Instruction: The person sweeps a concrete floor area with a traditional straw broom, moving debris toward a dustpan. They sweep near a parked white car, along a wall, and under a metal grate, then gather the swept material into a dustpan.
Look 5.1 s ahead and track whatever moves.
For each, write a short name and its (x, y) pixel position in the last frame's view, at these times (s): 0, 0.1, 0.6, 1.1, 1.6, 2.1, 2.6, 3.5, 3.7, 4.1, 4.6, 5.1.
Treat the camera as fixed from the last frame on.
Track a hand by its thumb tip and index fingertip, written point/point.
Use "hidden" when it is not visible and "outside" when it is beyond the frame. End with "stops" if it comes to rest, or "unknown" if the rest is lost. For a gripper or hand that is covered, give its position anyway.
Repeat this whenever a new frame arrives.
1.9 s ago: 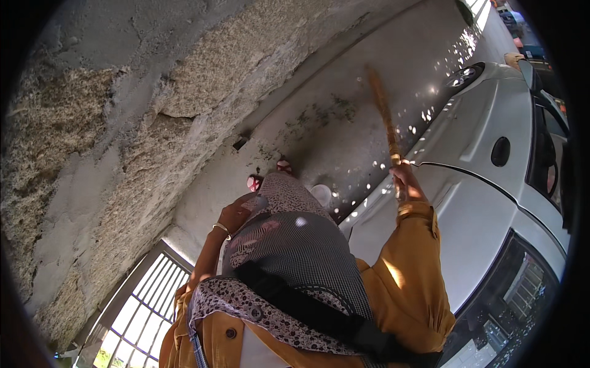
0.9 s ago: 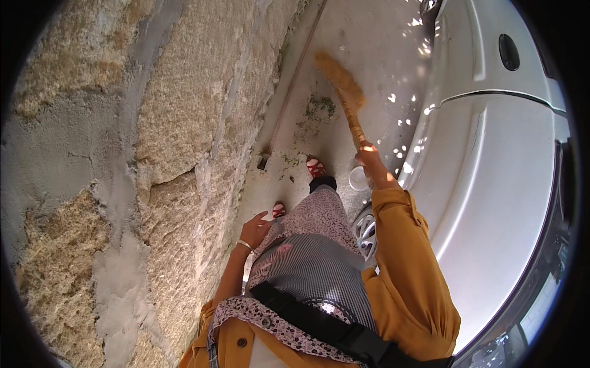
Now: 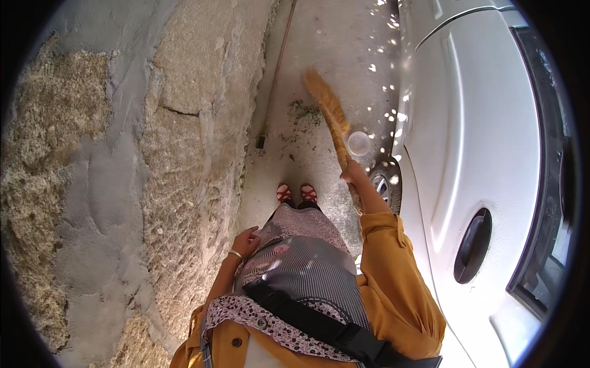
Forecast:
straw broom: (337, 136) (337, 149) (327, 133) (344, 135) (334, 176) (324, 189) (328, 195) (313, 239) (318, 238) (271, 186) (250, 249) (266, 241)
left hand: (259, 238)/(256, 226) (262, 233)/(260, 221) (269, 241)/(265, 230) (284, 243)/(279, 232) (279, 258)/(275, 247) (265, 274)/(261, 263) (262, 276)/(258, 265) (244, 284)/(246, 275) (249, 289)/(250, 277) (257, 298)/(263, 294) (258, 298)/(261, 292) (266, 294)/(267, 288)
right hand: (344, 175)/(349, 156) (350, 191)/(353, 168) (342, 170)/(342, 154) (369, 172)/(364, 149) (380, 204)/(366, 183) (346, 223)/(342, 206) (339, 230)/(341, 213) (343, 267)/(338, 252) (333, 256)/(332, 248) (276, 196)/(276, 191) (253, 253)/(256, 251) (283, 247)/(285, 247)

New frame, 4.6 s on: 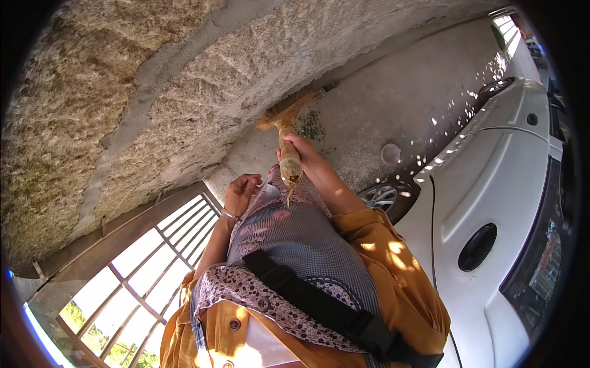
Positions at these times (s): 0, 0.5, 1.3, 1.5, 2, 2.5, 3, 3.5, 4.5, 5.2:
straw broom: (287, 131) (315, 133) (329, 156) (335, 164) (339, 168) (339, 164) (350, 189) (306, 191) (287, 188) (256, 142)
left hand: (255, 179)/(259, 179) (265, 184)/(268, 180) (264, 193)/(267, 188) (263, 193)/(266, 188) (264, 193)/(267, 190) (257, 192)/(261, 188) (256, 193)/(260, 191) (252, 194)/(256, 191) (238, 204)/(241, 201) (245, 187)/(245, 184)
right hand: (288, 136)/(287, 139) (327, 148)/(322, 153) (341, 196)/(344, 177) (357, 202)/(356, 177) (358, 206)/(354, 182) (336, 199)/(341, 183) (338, 223)/(349, 208) (322, 233)/(327, 208) (310, 223)/(305, 202) (300, 131)/(288, 123)

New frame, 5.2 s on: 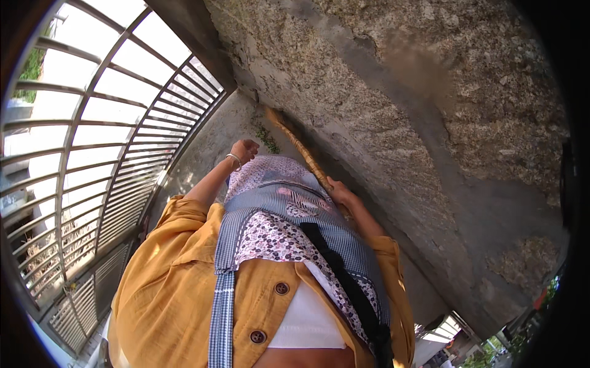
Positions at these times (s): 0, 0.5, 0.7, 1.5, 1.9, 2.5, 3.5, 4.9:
straw broom: (304, 153) (300, 160) (293, 166) (272, 189) (271, 179) (284, 207) (245, 147) (239, 147)
left hand: (256, 150)/(259, 148) (263, 213)/(264, 210) (269, 233)/(269, 229) (279, 255)/(279, 251) (283, 259)/(282, 255) (288, 252)/(287, 248) (300, 246)/(298, 242) (308, 255)/(307, 251)
right hand: (325, 194)/(328, 179) (326, 187)/(324, 167) (321, 185)/(317, 164) (287, 203)/(285, 194) (287, 189)/(283, 178) (327, 193)/(310, 182) (278, 148)/(257, 138) (269, 152)/(257, 143)

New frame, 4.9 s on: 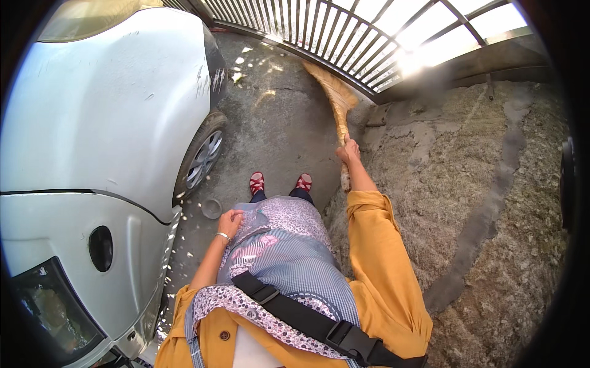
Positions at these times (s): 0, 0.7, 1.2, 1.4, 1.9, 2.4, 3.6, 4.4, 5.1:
straw broom: (340, 118) (327, 132) (317, 141) (304, 135) (335, 144) (299, 128) (295, 184) (330, 193) (324, 159)
left hand: (240, 215)/(242, 213) (232, 216)/(235, 213) (222, 215)/(225, 213) (221, 214)/(224, 212) (221, 219)/(224, 217) (220, 213)/(222, 210) (232, 214)/(234, 211) (209, 227)/(212, 225) (213, 221)/(215, 219)
right hand: (341, 150)/(346, 136) (304, 147)/(316, 146) (299, 170)/(315, 157) (304, 176)/(313, 155) (318, 172)/(335, 161) (294, 137)/(294, 136) (331, 212)/(330, 191) (366, 226)/(365, 204) (316, 161)/(318, 164)

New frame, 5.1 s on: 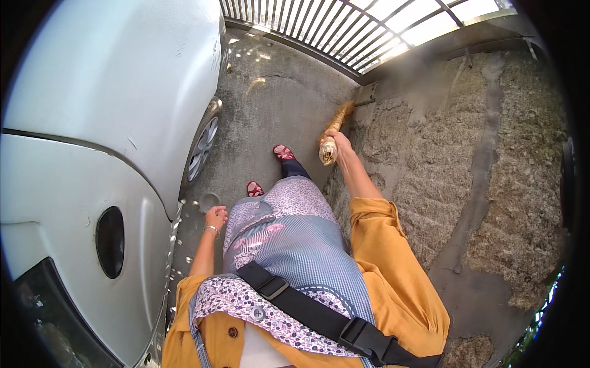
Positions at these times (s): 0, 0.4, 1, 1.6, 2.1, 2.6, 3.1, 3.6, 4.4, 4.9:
straw broom: (334, 129) (340, 120) (327, 100) (352, 103) (312, 87) (304, 97) (244, 169) (219, 285) (200, 328) (187, 353)
left hand: (223, 209)/(225, 207) (238, 199)/(239, 196) (249, 193)/(249, 190) (245, 186)/(245, 184) (248, 199)/(248, 197) (251, 220)/(252, 217) (249, 242)/(251, 239) (245, 291)/(243, 287) (258, 313)/(260, 310) (246, 321)/(248, 319)
right hand: (326, 131)/(327, 134) (332, 129)/(336, 130) (319, 121)/(327, 113) (347, 125)/(354, 114) (335, 123)/(333, 105) (300, 111)/(301, 109) (269, 151)/(267, 144) (215, 228)/(212, 223) (189, 303)/(186, 301) (186, 339)/(182, 332)

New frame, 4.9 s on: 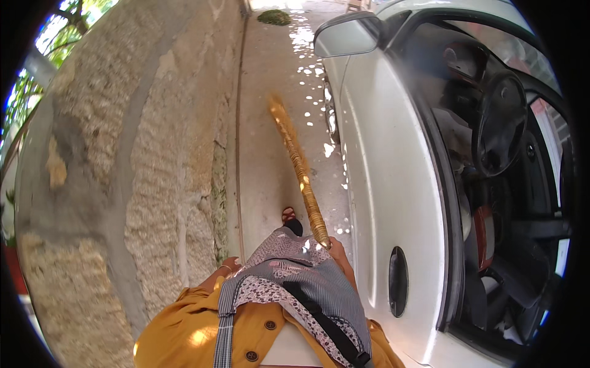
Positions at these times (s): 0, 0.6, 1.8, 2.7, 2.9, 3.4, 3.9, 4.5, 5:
straw broom: (301, 173) (282, 119) (282, 35) (326, 20) (334, 22) (327, 24) (315, 5) (322, 7) outside
left hand: (241, 263)/(238, 256) (252, 158)/(252, 150) (226, 96)/(228, 96) (249, 48)/(249, 50) (246, 47)/(248, 47) (248, 20)/(248, 22) (267, 14)/(268, 16) (270, 11)/(270, 12) (275, 4)/(276, 5)
right hand: (317, 244)/(324, 237) (287, 159)/(295, 162) (281, 59)/(286, 61) (318, 22)/(322, 25) (328, 22)/(332, 25) (321, 26)/(332, 28) (310, 5)/(311, 7) (316, 5)/(320, 10) outside/(308, 0)

